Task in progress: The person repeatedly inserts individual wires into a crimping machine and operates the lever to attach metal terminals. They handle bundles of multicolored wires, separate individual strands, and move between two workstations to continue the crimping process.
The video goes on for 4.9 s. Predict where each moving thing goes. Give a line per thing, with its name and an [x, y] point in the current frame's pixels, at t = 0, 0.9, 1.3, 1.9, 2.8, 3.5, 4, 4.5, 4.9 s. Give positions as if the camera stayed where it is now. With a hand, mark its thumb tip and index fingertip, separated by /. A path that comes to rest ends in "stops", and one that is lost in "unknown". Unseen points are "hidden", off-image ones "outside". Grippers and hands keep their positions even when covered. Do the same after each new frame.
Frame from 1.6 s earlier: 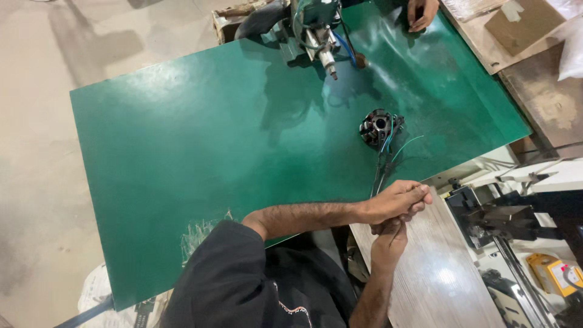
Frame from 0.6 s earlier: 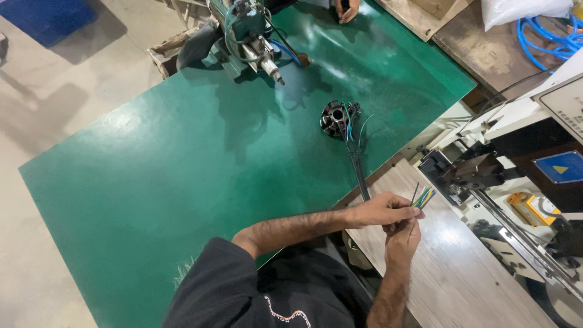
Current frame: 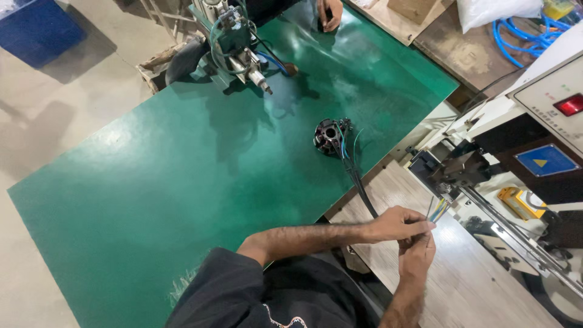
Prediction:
black round stator with multicolored wire harness: [331, 137] [330, 141] [335, 137] [335, 139] [316, 143] [310, 145] stops
left hand: [429, 226]/[428, 231] [427, 218]/[425, 225] [428, 218]/[426, 225] [431, 219]/[430, 227] [411, 221]/[415, 224] [406, 218]/[408, 219] stops
right hand: [428, 228]/[415, 220] [430, 224]/[419, 223] [431, 218]/[420, 218] [431, 218]/[420, 214] [424, 234]/[421, 232] [418, 211]/[415, 211] stops

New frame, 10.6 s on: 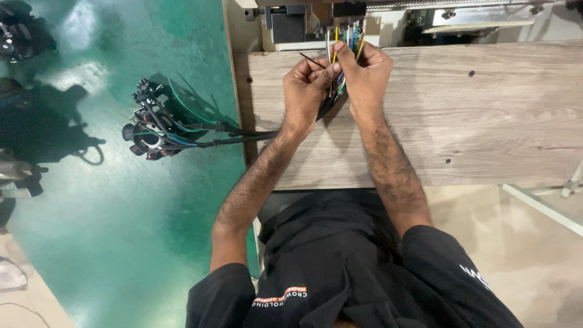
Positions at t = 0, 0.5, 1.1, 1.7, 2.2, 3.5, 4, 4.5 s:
black round stator with multicolored wire harness: [153, 131] [153, 132] [154, 132] [154, 131] [155, 125] [154, 104] [153, 104] [166, 124]
left hand: [335, 67]/[332, 64] [335, 65]/[333, 64] [337, 65]/[335, 67] [339, 65]/[334, 71] [350, 97]/[344, 82] [339, 107]/[334, 82] [339, 107]/[334, 81] [334, 114]/[330, 90]
right hand: [341, 45]/[338, 46] [338, 45]/[333, 47] [338, 45]/[335, 47] [340, 45]/[336, 48] [351, 70]/[347, 69] [355, 59]/[346, 56] [355, 60]/[347, 56] [355, 64]/[344, 63]

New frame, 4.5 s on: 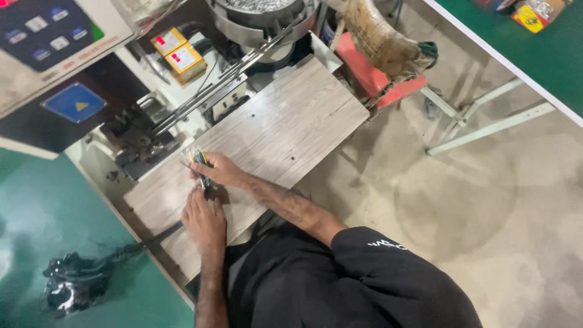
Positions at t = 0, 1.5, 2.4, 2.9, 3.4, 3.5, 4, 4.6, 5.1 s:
black round stator with multicolored wire harness: [75, 284] [129, 251] [70, 281] [71, 277] [65, 288] [65, 288] [67, 287] [80, 279] [81, 258]
left hand: [218, 200]/[199, 188] [210, 204]/[196, 194] [218, 195]/[203, 185] [217, 191]/[204, 185] [217, 194]/[201, 183] [217, 195]/[200, 184] [213, 180]/[201, 171] [215, 208]/[207, 199] [214, 208]/[205, 198]
right hand: [185, 162]/[183, 167] [185, 170]/[176, 164] [189, 151]/[182, 159] [183, 150]/[179, 157] [179, 153]/[174, 161] [179, 153]/[175, 161] [193, 146]/[189, 157] [205, 172]/[205, 187] [186, 152]/[187, 167]

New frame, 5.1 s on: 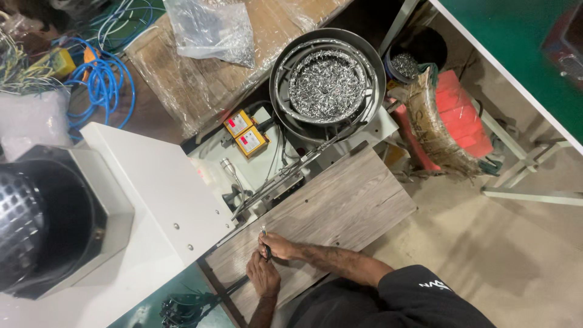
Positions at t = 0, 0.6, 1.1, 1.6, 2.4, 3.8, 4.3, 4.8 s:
black round stator with multicolored wire harness: [182, 311] [182, 315] [211, 325] [367, 300] outside outside [459, 12] outside
left hand: [270, 259]/[263, 251] [262, 272]/[262, 273] outside [287, 315]/[299, 314] outside/[573, 59] [566, 70]/[565, 62] [509, 115]/[507, 114] [519, 95]/[522, 96]
right hand: [252, 228]/[252, 240] [257, 238]/[256, 249] [290, 228]/[291, 248] [437, 201]/[421, 214] outside unknown

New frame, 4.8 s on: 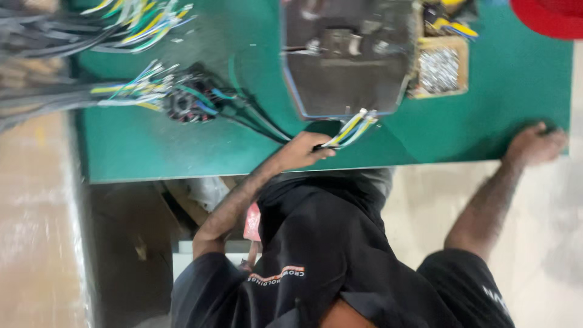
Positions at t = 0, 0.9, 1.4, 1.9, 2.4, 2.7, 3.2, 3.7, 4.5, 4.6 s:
black round stator with multicolored wire harness: [189, 98] [193, 100] [193, 99] [197, 99] [198, 99] [193, 104] [199, 99] [202, 95] [197, 98] [196, 99]
left hand: [334, 156]/[337, 148] [346, 130]/[343, 115] [345, 131]/[347, 124] [346, 135]/[352, 132] [285, 55]/[286, 53] [308, 64]/[309, 60] [326, 55]/[323, 53] [324, 54]/[321, 50] stops
right hand: [554, 112]/outside [426, 135]/[425, 135] [377, 128]/[377, 127] [379, 133]/[376, 133] [428, 81]/[437, 74] [436, 85]/[437, 82] [415, 80]/[419, 73] [374, 60]/[371, 59] [359, 56]/[355, 55] [360, 56]/[355, 55]

